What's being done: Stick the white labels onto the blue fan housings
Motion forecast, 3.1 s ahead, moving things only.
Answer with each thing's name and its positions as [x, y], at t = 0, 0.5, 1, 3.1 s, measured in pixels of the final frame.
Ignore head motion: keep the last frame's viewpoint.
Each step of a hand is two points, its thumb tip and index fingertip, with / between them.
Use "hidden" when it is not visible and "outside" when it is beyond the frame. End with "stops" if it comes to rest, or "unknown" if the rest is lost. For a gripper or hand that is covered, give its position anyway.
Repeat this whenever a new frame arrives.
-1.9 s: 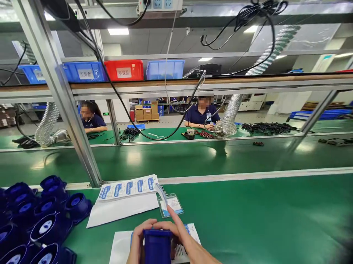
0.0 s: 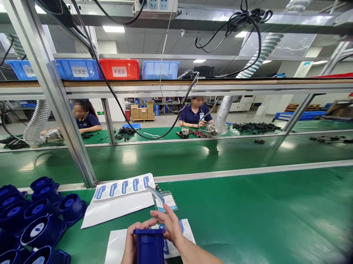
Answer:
white and blue label: [157, 196] [162, 193] [172, 186] [166, 186]
right hand: [170, 227]/[153, 207] [163, 256]/[164, 204] [171, 234]/[177, 197] [167, 212]/[165, 195]

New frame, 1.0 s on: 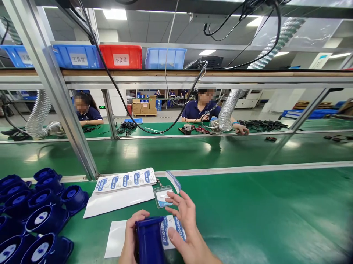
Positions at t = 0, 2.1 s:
left hand: [146, 247]/[142, 220] [149, 241]/[150, 220]
right hand: [172, 228]/[178, 192] [167, 206]/[166, 189]

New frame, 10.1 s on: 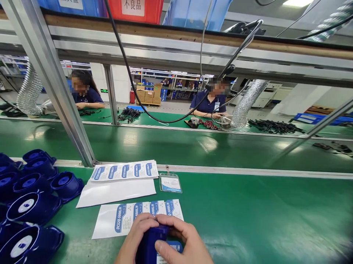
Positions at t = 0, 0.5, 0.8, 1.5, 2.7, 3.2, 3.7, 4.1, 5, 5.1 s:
blue fan housing: [154, 246] [155, 244] [148, 219] [155, 223] [153, 241] stops
white and blue label: [170, 253] [166, 251] [160, 215] [161, 221] [158, 242] [158, 239] [157, 241] [157, 238] [156, 244] [156, 245]
left hand: [149, 237]/[158, 227] [145, 228]/[152, 220] [140, 216]/[137, 198] [153, 241]/[140, 202] [156, 254]/[149, 226] [159, 257]/[148, 238] [157, 257]/[149, 215] [154, 249]/[148, 219] [159, 251]/[144, 235] [159, 248]/[145, 236]
right hand: [159, 243]/[159, 219] [159, 262]/[157, 213] [159, 233]/[155, 203] [164, 251]/[160, 207] [160, 260]/[160, 222] [160, 251]/[158, 228] [159, 243]/[159, 226] outside/[155, 217] outside/[150, 223] [156, 263]/[150, 224]

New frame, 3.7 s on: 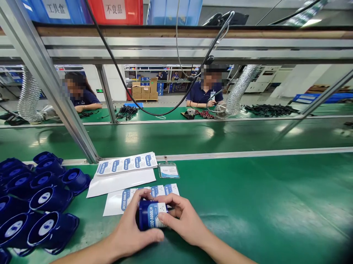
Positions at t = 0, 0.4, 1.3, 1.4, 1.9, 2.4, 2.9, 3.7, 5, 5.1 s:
blue fan housing: [152, 216] [153, 216] [152, 216] [152, 217] [151, 220] [152, 230] [152, 231] [156, 241] [151, 218] [149, 219]
white and blue label: [157, 215] [158, 214] [156, 217] [156, 218] [156, 222] [157, 241] [157, 233] [159, 253] [151, 224] [151, 227]
left hand: [158, 226]/[150, 196] [155, 221]/[149, 200] [159, 221]/[146, 211] [158, 219]/[147, 212] [150, 207]/[148, 204] [151, 221]/[148, 206] [146, 204]/[147, 195] [152, 226]/[151, 200] [135, 199]/[141, 184] [134, 201]/[139, 185]
right hand: [158, 215]/[159, 204] [157, 234]/[155, 199] [156, 232]/[151, 203] [157, 230]/[151, 204] [154, 219]/[151, 207] [150, 234]/[148, 224] [146, 257]/[142, 211] [152, 250]/[157, 229] [163, 222]/[148, 194] [163, 223]/[149, 192]

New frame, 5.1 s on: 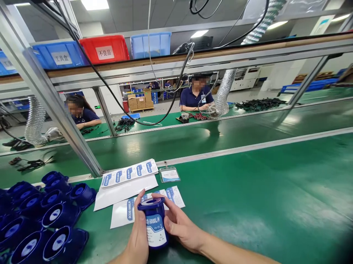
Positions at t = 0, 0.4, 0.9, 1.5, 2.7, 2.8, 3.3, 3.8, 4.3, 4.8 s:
blue fan housing: [154, 222] [154, 215] [154, 212] [154, 217] [155, 216] [155, 218] [155, 221] [152, 215] [153, 212] [191, 181]
white and blue label: [156, 230] [155, 223] [153, 220] [154, 224] [157, 221] [157, 223] [155, 227] [152, 220] [156, 216] hidden
left hand: [138, 206]/[142, 192] [148, 213]/[137, 193] [160, 219]/[138, 192] [143, 207]/[141, 190] [168, 238]/[148, 199] [168, 241]/[148, 200] [168, 244]/[145, 202] [166, 238]/[142, 199] [160, 223]/[142, 195] [167, 244]/[166, 215]
right hand: [165, 222]/[152, 196] [163, 213]/[156, 192] [162, 213]/[158, 194] [161, 217]/[157, 197] [162, 246]/[155, 203] [162, 250]/[152, 211] [160, 256]/[156, 211] [161, 234]/[160, 216] [168, 243]/[170, 197] [189, 186]/[188, 165]

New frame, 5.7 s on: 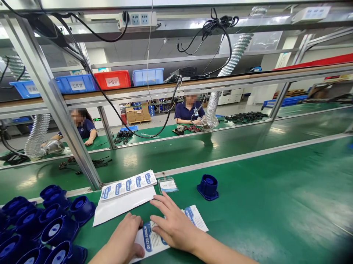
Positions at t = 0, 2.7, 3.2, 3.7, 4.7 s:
label backing sheet: [164, 232] [135, 208] stops
blue fan housing: [65, 255] hidden [151, 216] [153, 221] [145, 220]
white and blue label: [151, 237] [157, 193] [157, 184] [156, 189] [162, 227]
right hand: [154, 228]/[152, 220] [155, 247]/[156, 199] [162, 232]/[163, 192] [153, 254]/[159, 197] [165, 217]/[173, 228]

